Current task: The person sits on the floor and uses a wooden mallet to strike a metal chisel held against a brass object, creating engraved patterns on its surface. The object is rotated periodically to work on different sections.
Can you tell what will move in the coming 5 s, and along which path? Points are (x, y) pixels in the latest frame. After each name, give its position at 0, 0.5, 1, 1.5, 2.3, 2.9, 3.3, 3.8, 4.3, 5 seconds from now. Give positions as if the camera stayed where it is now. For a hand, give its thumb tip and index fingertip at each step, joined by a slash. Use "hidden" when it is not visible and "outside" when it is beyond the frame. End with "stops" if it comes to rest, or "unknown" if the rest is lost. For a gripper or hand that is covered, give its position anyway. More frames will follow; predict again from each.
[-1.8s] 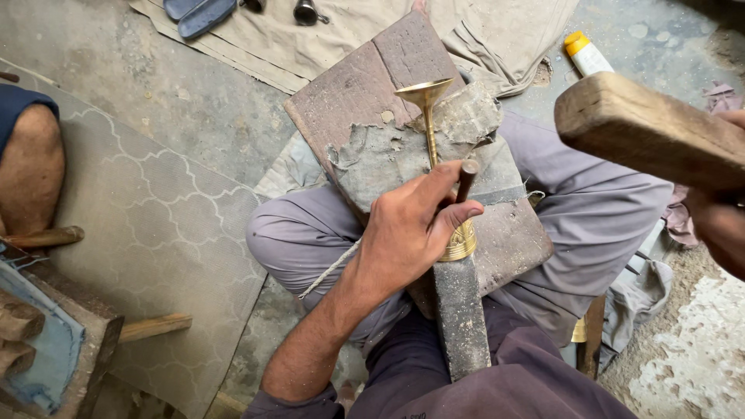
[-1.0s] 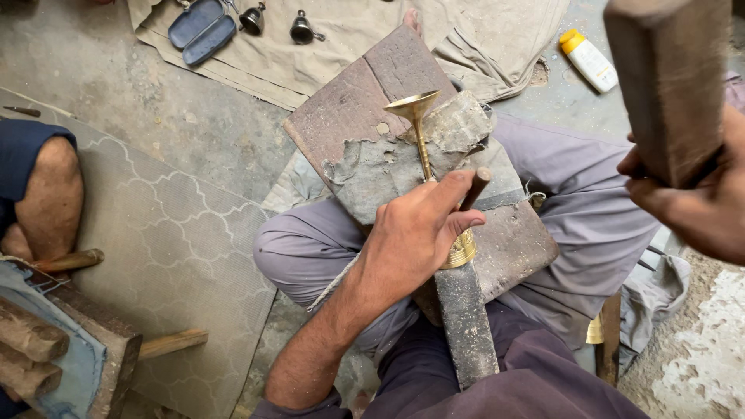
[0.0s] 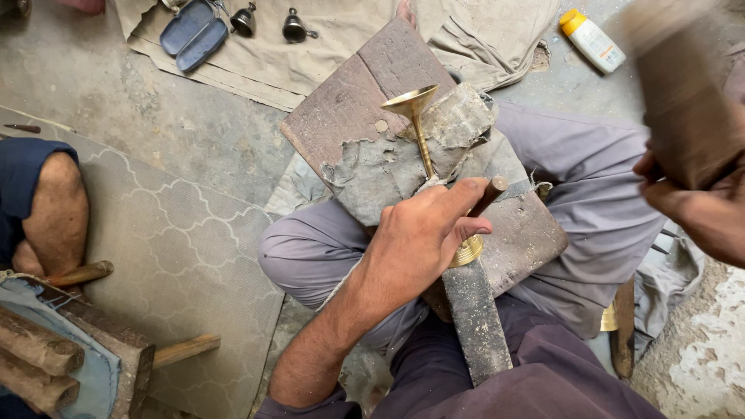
wooden mallet stick: (687, 99) (614, 179) (711, 167) (705, 159) (665, 230) (699, 136) (572, 169) (621, 176) (686, 216) (682, 260)
metal chisel: (484, 201) (490, 208) (496, 217) (500, 227) (433, 217) (458, 194) (464, 203) (476, 210) (478, 218) (489, 239)
brass goblet: (442, 198) (441, 198) (446, 196) (448, 198) (456, 206) (448, 205) (454, 207) (451, 202) (449, 201) (453, 206)
left hand: (491, 227)/(484, 189) (488, 232)/(489, 195) (476, 232)/(498, 199) (482, 247)/(503, 215) (465, 232)/(453, 206) (481, 219)/(454, 181) (481, 222)/(460, 196) (454, 231)/(482, 191) (458, 236)/(479, 199) (470, 252)/(498, 226)
right hand: (654, 187)/(638, 157) (657, 202)/(649, 181) (651, 208)/(657, 203) (653, 201)/(662, 191) (658, 268)/(664, 245) (662, 227)/(662, 188) (675, 193)/(657, 142) (675, 218)/(666, 180) (659, 248)/(659, 212) (651, 269)/(659, 237)

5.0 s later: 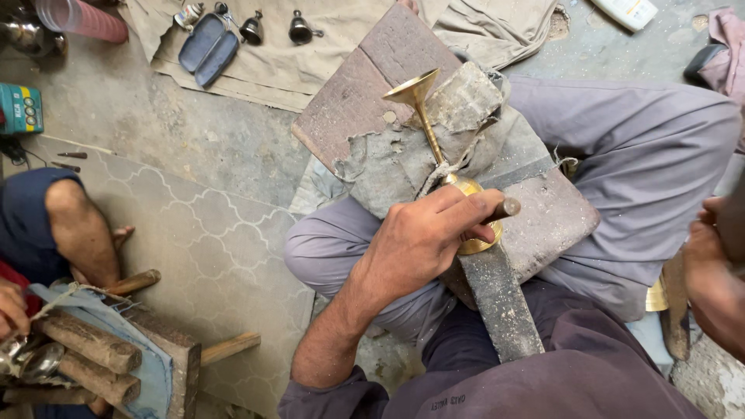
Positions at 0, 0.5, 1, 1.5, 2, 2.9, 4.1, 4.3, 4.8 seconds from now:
wooden mallet stick: (734, 221) (677, 162) outside (586, 46) (586, 123) (648, 212) (615, 105) (584, 122) (597, 124)
metal chisel: (495, 214) (382, 214) (439, 208) (447, 220) (467, 192) (556, 165) (471, 186) (461, 196) (445, 208)
brass goblet: (455, 184) (450, 189) (453, 192) (457, 192) (460, 190) (447, 173) (455, 181) (464, 200) (461, 207)
left hand: (477, 229)/(501, 199) (410, 214)/(401, 202) (471, 214)/(446, 200) (475, 215)/(447, 204) (493, 198)/(471, 181) (528, 190)/(580, 149) (492, 196)/(468, 168) (484, 198)/(457, 176) (470, 200)/(445, 182)
right hand: (699, 235)/(705, 198) (707, 226)/(717, 191) (712, 218)/(728, 182) (634, 153)/(641, 77) (741, 114)/(694, 63) (632, 258)/(654, 241) (699, 131)/(684, 96) (709, 117)/(670, 81) (725, 101)/(669, 60)

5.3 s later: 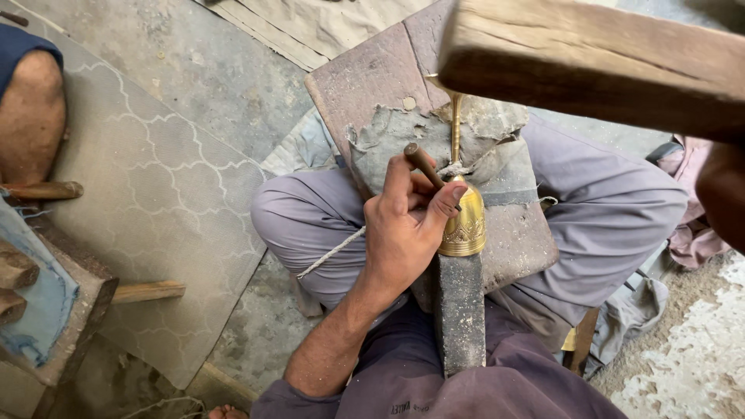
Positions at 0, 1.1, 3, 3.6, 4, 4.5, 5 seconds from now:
wooden mallet stick: (600, 64) (581, 136) (652, 78) (523, 119) (633, 109) outside outside
metal chisel: (428, 172) (432, 196) (398, 209) (398, 211) (420, 191) (450, 178) (482, 170)
brass goblet: (459, 189) (451, 207) (437, 182) (431, 208) (429, 186) (437, 158) (447, 155)
left hand: (460, 186)/(431, 172) (463, 196)/(443, 171) (428, 212)/(408, 203) (420, 215)/(407, 207) (438, 214)/(423, 180) (467, 204)/(452, 162) (474, 188)/(488, 149)
right hand: (687, 141)/(662, 89) (729, 157)/(689, 95) (721, 164)/(702, 120) (661, 95)/(644, 55) (737, 129)/(729, 95) outside outside

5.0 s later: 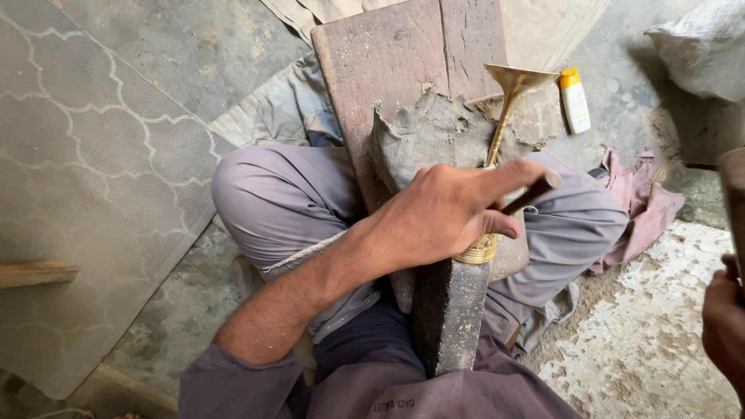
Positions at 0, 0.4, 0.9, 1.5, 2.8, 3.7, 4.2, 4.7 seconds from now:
wooden mallet stick: (734, 204) (686, 190) (628, 174) (642, 121) (704, 169) (603, 188) (719, 181) (603, 189)
metal chisel: (526, 197) (560, 223) (493, 202) (475, 202) (550, 175) (564, 199) (559, 204) (539, 202)
brass goblet: (488, 172) (491, 170) (491, 179) (487, 187) (499, 176) (509, 174) (499, 174) (495, 178)
left hand: (510, 212)/(541, 177) (515, 218)/(572, 209) (506, 230)/(503, 187) (493, 222)/(481, 186) (546, 211)/(550, 157) (533, 205)/(581, 175) (519, 213)/(566, 193) (500, 204)/(560, 183)
right hand: (683, 251)/(685, 236) (691, 252)/(693, 239) (695, 216)/(696, 206) (690, 210)/(693, 205) (638, 225)/(645, 220) (630, 216)/(637, 206) (624, 219)/(644, 203) (629, 210)/(641, 198)

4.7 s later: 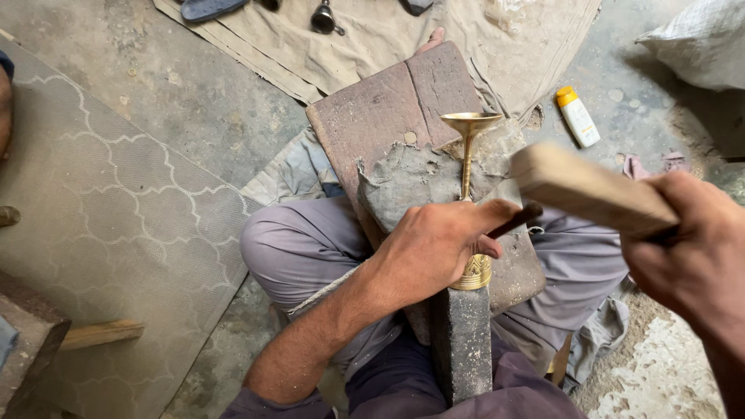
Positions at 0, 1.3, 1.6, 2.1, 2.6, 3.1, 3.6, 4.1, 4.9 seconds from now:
wooden mallet stick: (600, 194) (647, 247) (663, 169) (571, 169) (582, 211) (647, 136) (574, 196) (658, 160) (551, 204)
metal chisel: (512, 222) (486, 225) (517, 240) (511, 235) (501, 244) (508, 237) (512, 242) (513, 240) (504, 241)
brass goblet: (467, 206) (484, 213) (491, 214) (501, 221) (495, 223) (492, 217) (500, 221) (497, 216) (491, 225)
left hand: (478, 228)/(526, 202) (508, 245)/(494, 210) (528, 254)/(523, 221) (527, 248)/(518, 222) (522, 252)/(520, 226) (522, 252)/(513, 224) (529, 256)/(520, 227) (528, 254)/(521, 225) (520, 258)/(513, 224)
right hand: (630, 212)/(641, 198) (602, 272)/(627, 262) (615, 263)/(635, 229) (653, 229)/(645, 198) (650, 228)/(656, 203) (648, 224)/(658, 185) (663, 232)/(662, 195) (636, 240)/(632, 205) (649, 240)/(643, 213)

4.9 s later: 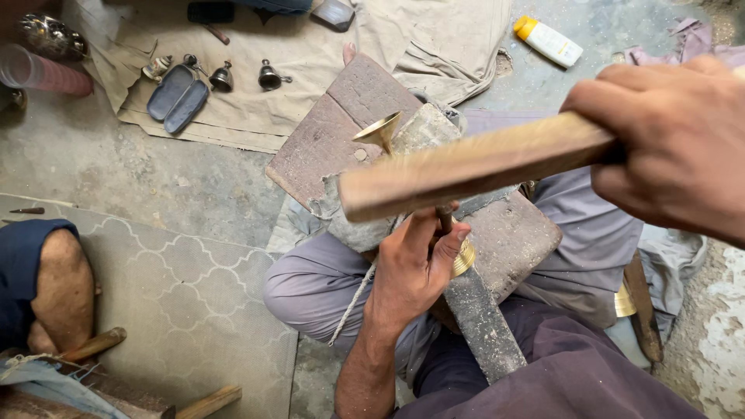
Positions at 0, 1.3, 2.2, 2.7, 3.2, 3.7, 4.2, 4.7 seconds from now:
wooden mallet stick: (495, 161) (572, 117) (564, 97) (555, 99) (497, 141) (503, 96) (465, 80) (445, 138)
metal chisel: (446, 221) (452, 202) (444, 194) (436, 214) (433, 211) (431, 207) (426, 205) (416, 209)
left hand: (467, 232)/(451, 202) (470, 222)/(453, 188) (460, 215)/(450, 187) (458, 227)/(437, 195) (456, 226)/(441, 199) (453, 226)/(433, 193) (447, 222)/(429, 195) (438, 224)/(418, 185)
right hand: (609, 154)/(591, 129) (601, 161)/(580, 127) (602, 179)/(588, 125) (616, 144)/(617, 87) (601, 126)/(568, 84) (583, 131)/(576, 98) (539, 108)/(545, 75) (544, 117)/(512, 81)

